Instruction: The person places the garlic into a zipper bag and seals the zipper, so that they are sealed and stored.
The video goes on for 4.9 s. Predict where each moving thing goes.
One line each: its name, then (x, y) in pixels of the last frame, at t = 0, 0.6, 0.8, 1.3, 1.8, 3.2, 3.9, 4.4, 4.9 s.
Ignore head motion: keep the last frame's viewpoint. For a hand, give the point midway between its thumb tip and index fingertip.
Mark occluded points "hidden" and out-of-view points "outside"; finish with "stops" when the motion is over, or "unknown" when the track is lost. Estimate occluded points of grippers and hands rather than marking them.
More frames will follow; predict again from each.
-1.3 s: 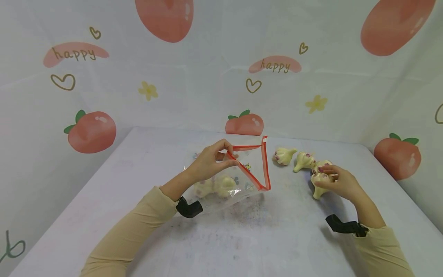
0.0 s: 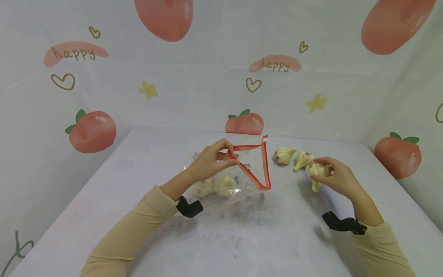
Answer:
garlic bulb: (316, 173) (311, 170) (310, 169) (307, 168) (303, 166) (289, 166) (279, 165) (274, 166) (270, 166)
right hand: (312, 169) (308, 167) (306, 166) (303, 166) (299, 165) (286, 165) (275, 165) (272, 166) (266, 167)

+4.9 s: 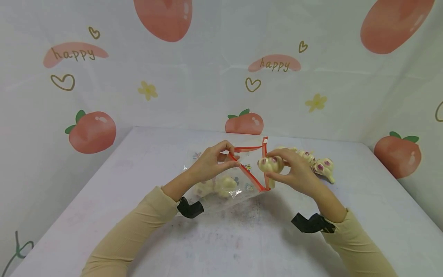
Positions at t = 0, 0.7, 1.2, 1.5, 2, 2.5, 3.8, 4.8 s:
garlic bulb: (270, 166) (264, 168) (259, 170) (258, 171) (258, 172) (257, 172) (246, 182) (246, 183)
right hand: (266, 167) (259, 168) (256, 171) (254, 172) (253, 174) (254, 174) (261, 170) (297, 158)

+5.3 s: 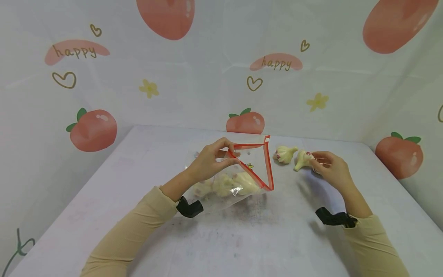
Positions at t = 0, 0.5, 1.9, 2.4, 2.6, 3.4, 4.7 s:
right hand: (312, 157) (322, 159) (327, 165) (326, 166) (326, 167) (321, 165) (324, 158)

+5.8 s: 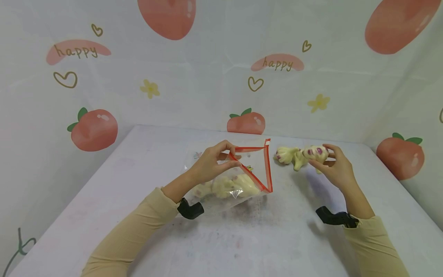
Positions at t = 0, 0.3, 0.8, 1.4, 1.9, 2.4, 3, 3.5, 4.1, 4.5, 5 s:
garlic bulb: (316, 155) (314, 154) (311, 154) (307, 154) (303, 154) (299, 155) (294, 157) (289, 158) (279, 162) (272, 164) (265, 165)
right hand: (317, 152) (315, 151) (311, 151) (308, 152) (304, 153) (299, 154) (295, 156) (288, 158) (278, 162) (272, 165) (264, 166)

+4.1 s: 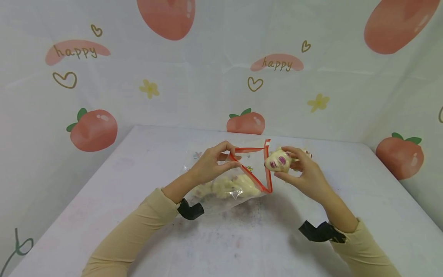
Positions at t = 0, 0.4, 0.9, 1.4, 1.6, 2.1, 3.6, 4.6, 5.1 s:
garlic bulb: (278, 162) (272, 164) (265, 165) (261, 166) (260, 165) (260, 164) (254, 165) (267, 176) (267, 176)
right hand: (278, 163) (272, 165) (264, 166) (259, 167) (259, 167) (260, 165) (259, 165) (277, 160) (286, 158)

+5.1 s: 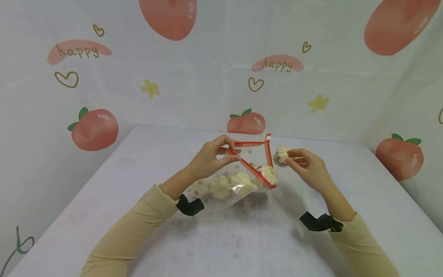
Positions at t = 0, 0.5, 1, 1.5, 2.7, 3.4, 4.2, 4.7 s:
garlic bulb: (303, 157) (303, 157) (303, 157) (305, 156) (302, 157) (304, 156) (309, 153) (311, 150)
right hand: (286, 158) (300, 154) (305, 154) (305, 155) (301, 157) (303, 157) (308, 154) (310, 151)

